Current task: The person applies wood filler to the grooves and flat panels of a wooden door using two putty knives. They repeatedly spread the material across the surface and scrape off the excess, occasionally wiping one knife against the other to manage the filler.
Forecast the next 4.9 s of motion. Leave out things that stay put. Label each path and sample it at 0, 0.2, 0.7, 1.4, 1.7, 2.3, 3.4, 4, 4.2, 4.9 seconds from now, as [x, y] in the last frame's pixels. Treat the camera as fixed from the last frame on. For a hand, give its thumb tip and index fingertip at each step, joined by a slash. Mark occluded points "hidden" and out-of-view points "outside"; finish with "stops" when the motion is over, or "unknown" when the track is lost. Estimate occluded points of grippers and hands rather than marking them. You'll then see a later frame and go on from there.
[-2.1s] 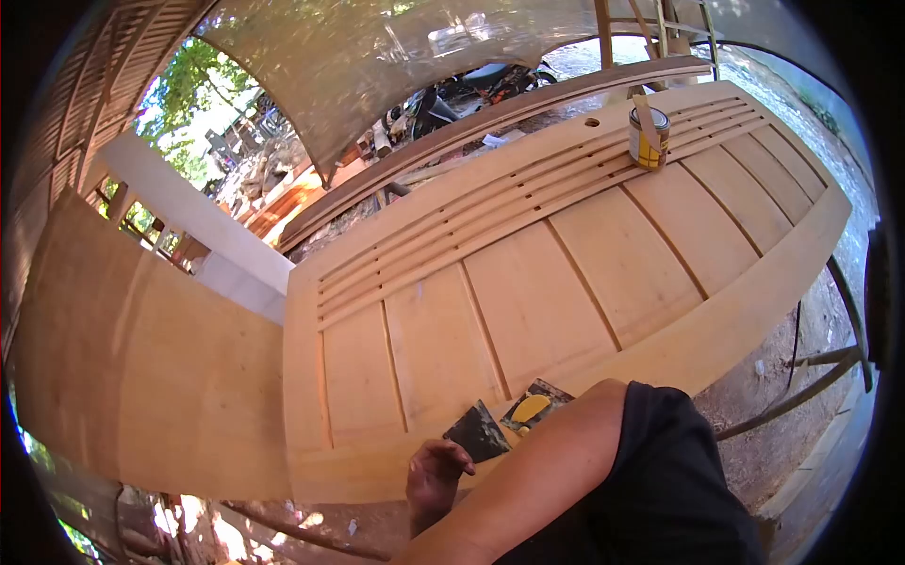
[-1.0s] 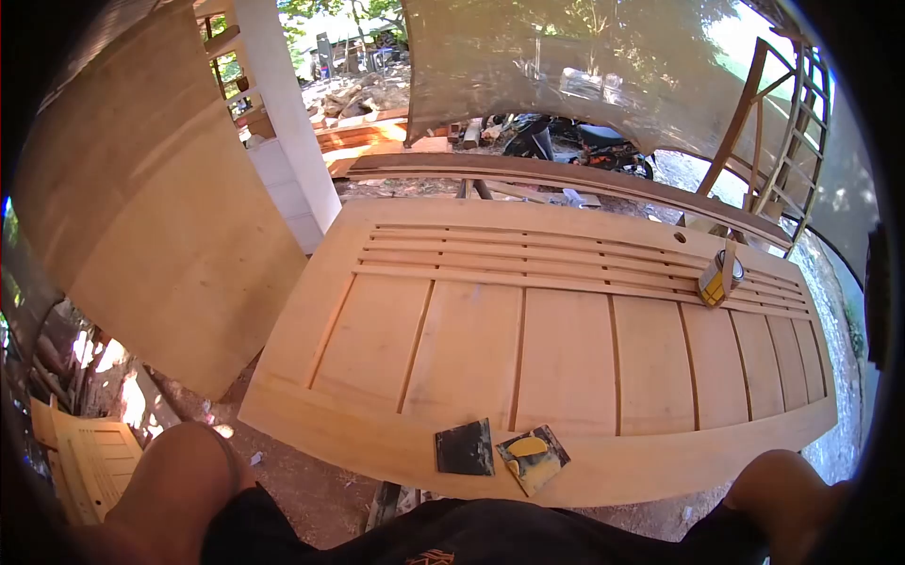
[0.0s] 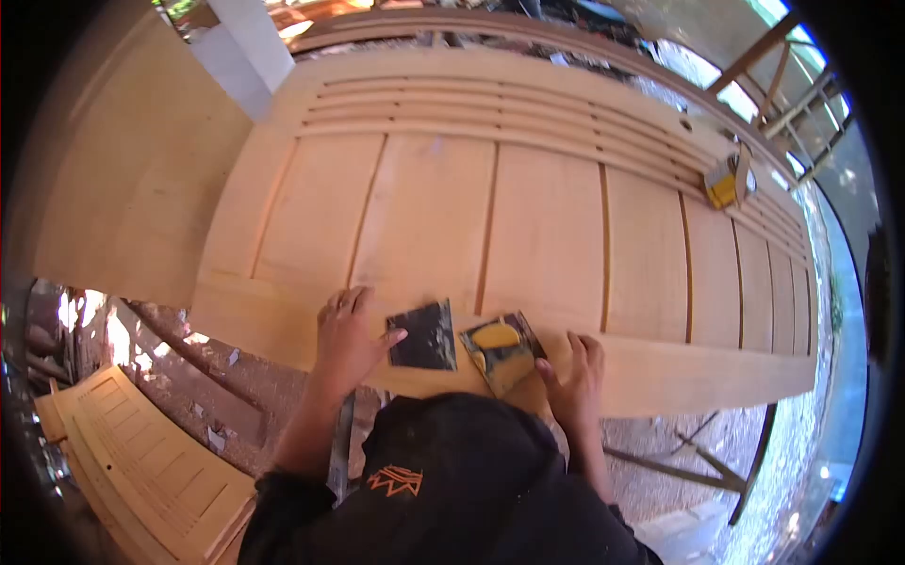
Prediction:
dark flat metal putty scraper: [423, 338] [423, 338] [430, 336] [390, 318] [427, 356] [439, 318] [427, 295] [372, 136] stops
metal putty scraper with yellow filler blob: [503, 352] [503, 352] [499, 347] [555, 339] [580, 335] [544, 328] [571, 306] [552, 311] stops
left hand: [395, 331]/[372, 289] [414, 349]/[402, 302] [417, 353]/[415, 305] [382, 331]/[387, 311] [415, 374]/[424, 357] [413, 356]/[469, 337] [433, 303]/[466, 273] [346, 138]/[370, 130] [350, 137]/[370, 131] [352, 131]/[372, 128]
right hand: [540, 364]/[573, 334] [523, 366]/[560, 331] [513, 372]/[544, 345] [562, 359]/[582, 335] [588, 358]/[591, 330] [550, 367]/[547, 323] [583, 339]/[575, 300] [565, 337]/[560, 303] stops

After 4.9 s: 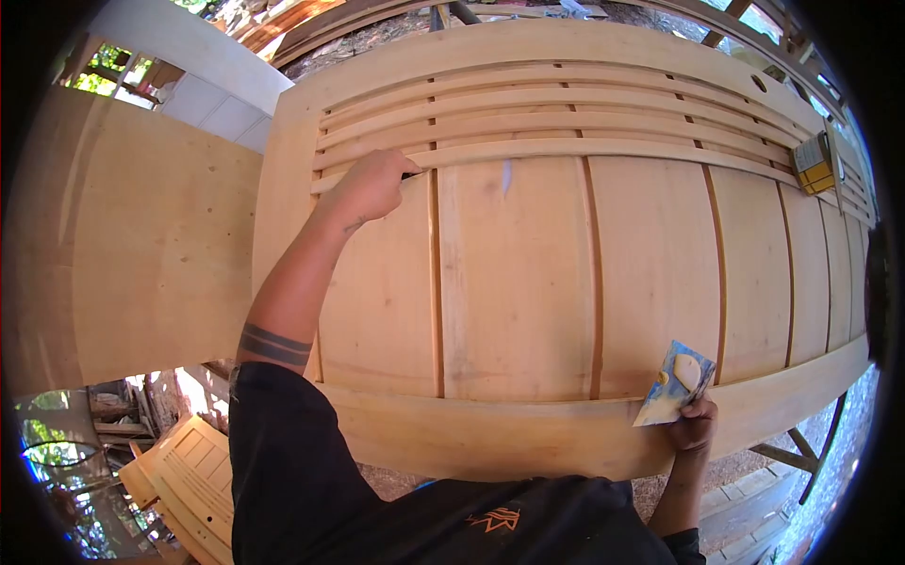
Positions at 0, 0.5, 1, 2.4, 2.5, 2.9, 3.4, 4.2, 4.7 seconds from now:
dark flat metal putty scraper: [410, 174] [416, 182] [404, 297] [404, 384] [413, 386] [417, 292] [402, 397] [396, 398] [393, 379]
metal putty scraper with yellow filler blob: [676, 384] [676, 384] [676, 384] [679, 385] [680, 385] [684, 384] [685, 383] [683, 381] [676, 360]
left hand: [387, 186]/[412, 172] [392, 195]/[413, 181] [385, 300]/[413, 287] [405, 406]/[429, 379] [394, 396]/[424, 370] [393, 305]/[421, 284] [396, 415]/[425, 390] [398, 418]/[425, 389] [400, 392]/[410, 385]
right hand: [691, 412]/[680, 366] [690, 411]/[677, 366] [688, 413]/[677, 365] [691, 413]/[679, 370] [692, 412]/[680, 370] [695, 412]/[681, 372] [695, 411]/[682, 372] [693, 410]/[681, 370] [685, 391]/[679, 346]

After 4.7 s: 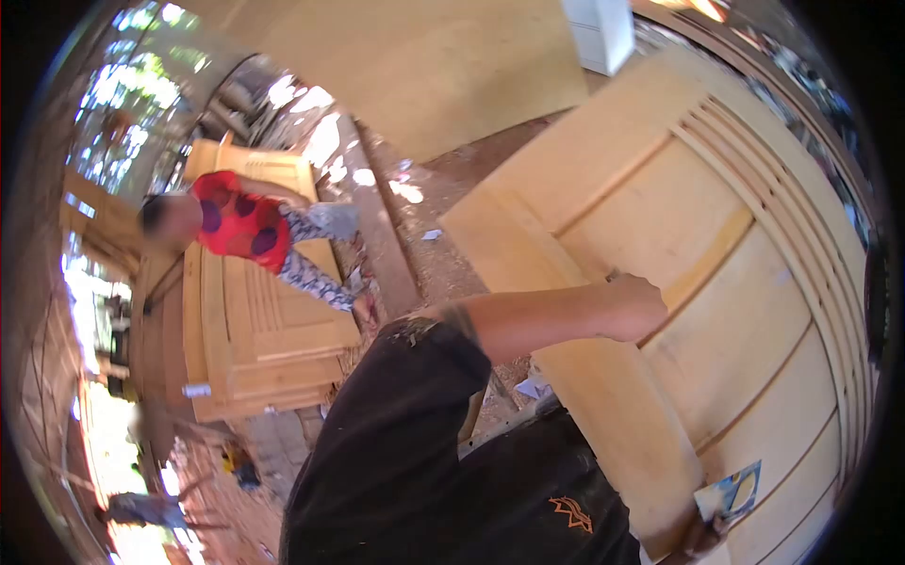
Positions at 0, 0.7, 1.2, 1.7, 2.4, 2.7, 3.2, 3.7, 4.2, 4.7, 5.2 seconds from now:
dark flat metal putty scraper: [636, 304] [714, 406] [733, 392] [734, 173] [745, 197] [715, 244] [741, 201] [748, 204] [657, 314] [656, 277] [694, 264]
metal putty scraper with yellow filler blob: [730, 494] [715, 446] [720, 430] [727, 458] [702, 495] [701, 496] stops
left hand: [633, 317]/[638, 320] [685, 417]/[717, 430] [709, 402]/[728, 417] [721, 167]/[739, 187] [733, 187]/[745, 201] [699, 238]/[718, 246] [728, 193]/[746, 209] [738, 190]/[744, 209] [642, 300]/[658, 313] [644, 294]/[671, 298] [679, 256]/[694, 269]
right hand: [715, 519]/[736, 489] [713, 482]/[729, 434] [714, 463]/[733, 422] [721, 489]/[737, 450] [696, 519]/[711, 486] stops

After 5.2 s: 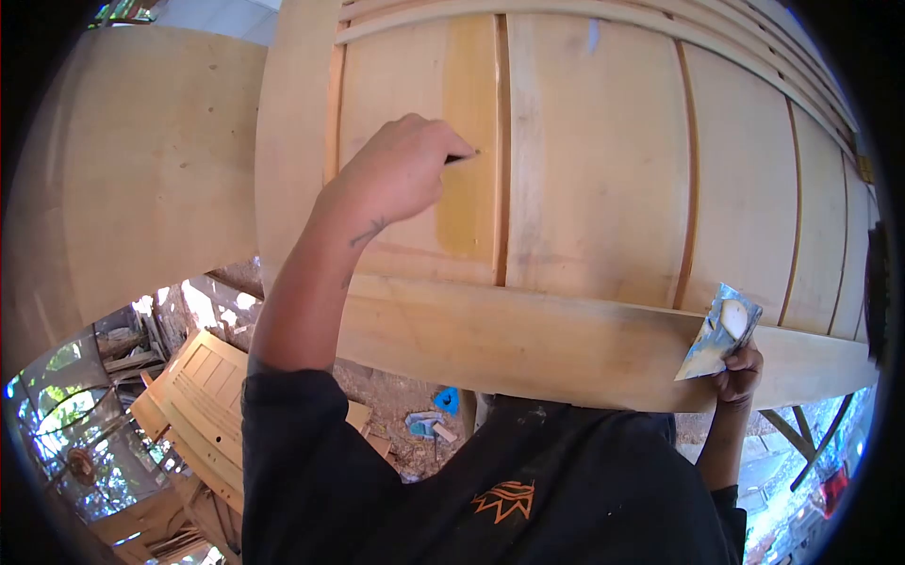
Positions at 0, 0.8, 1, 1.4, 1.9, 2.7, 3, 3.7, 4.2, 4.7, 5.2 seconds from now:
dark flat metal putty scraper: [454, 157] [425, 16] [431, 16] [438, 18] [416, 108] [443, 4] [440, 6] [422, 240] [416, 248] [433, 185] [391, 68]
left hand: [425, 175]/[461, 160] [398, 32]/[435, 18] [403, 27]/[442, 14] [412, 30]/[446, 17] [438, 122]/[457, 103] [413, 9]/[455, 9] [407, 8]/[450, 9] [423, 265]/[463, 231] [424, 283]/[454, 245] [402, 199]/[446, 180] [366, 84]/[415, 63]

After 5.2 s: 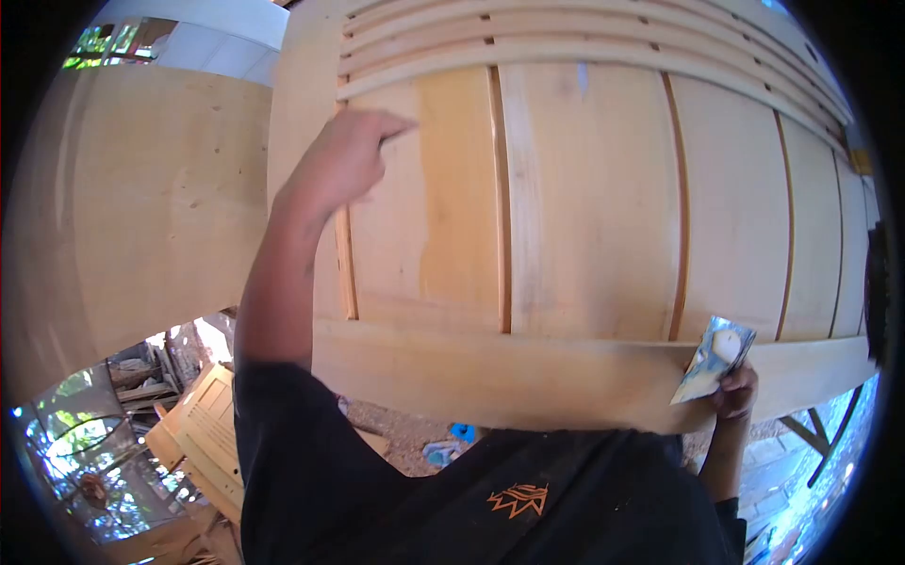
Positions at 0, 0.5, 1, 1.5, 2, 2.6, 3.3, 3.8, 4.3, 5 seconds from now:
dark flat metal putty scraper: [393, 136] [407, 89] [422, 323] [400, 69] [401, 70] [428, 302] [391, 219] [416, 307] [393, 167] [387, 124]
left hand: [370, 152]/[415, 129] [389, 102]/[418, 88] [414, 335]/[449, 310] [370, 79]/[411, 68] [373, 74]/[407, 73] [396, 306]/[430, 291] [377, 244]/[405, 216] [386, 297]/[426, 271] [365, 173]/[405, 168] [368, 147]/[407, 130]

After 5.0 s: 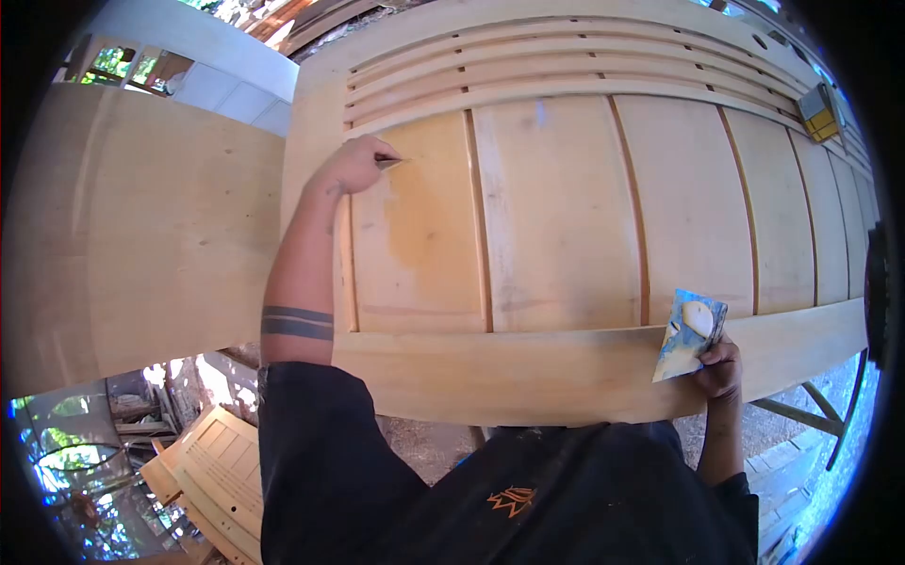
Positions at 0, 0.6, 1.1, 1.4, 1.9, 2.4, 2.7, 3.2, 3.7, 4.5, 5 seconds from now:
dark flat metal putty scraper: [385, 160] [714, 441] [806, 460] [818, 461] [813, 476] [807, 463] [807, 469] [803, 476] [802, 484] [815, 488] [819, 449]
metal putty scraper with yellow filler blob: [690, 333] [743, 361] [803, 469] [787, 516] [798, 495] [797, 499] [787, 482] [786, 475] [788, 491] [782, 500] [796, 474]
left hand: [370, 178]/[400, 164] [704, 444]/[742, 423] [790, 461]/[803, 483] [809, 457]/[815, 474] [810, 475]/[806, 487] [804, 461]/[810, 459] [798, 474]/[808, 466] [794, 479]/[808, 472] [796, 481]/[800, 493] [805, 499]/[799, 505] [808, 462]/[803, 469]
right hand: [709, 359]/[692, 312] [749, 398]/[752, 343] [786, 499]/[808, 458] [769, 535]/[796, 506] [780, 515]/[806, 489] [784, 513]/[801, 501] [776, 492]/[791, 485] [775, 489]/[786, 478] [774, 507]/[793, 490] [771, 518]/[790, 488] [787, 493]/[802, 463]

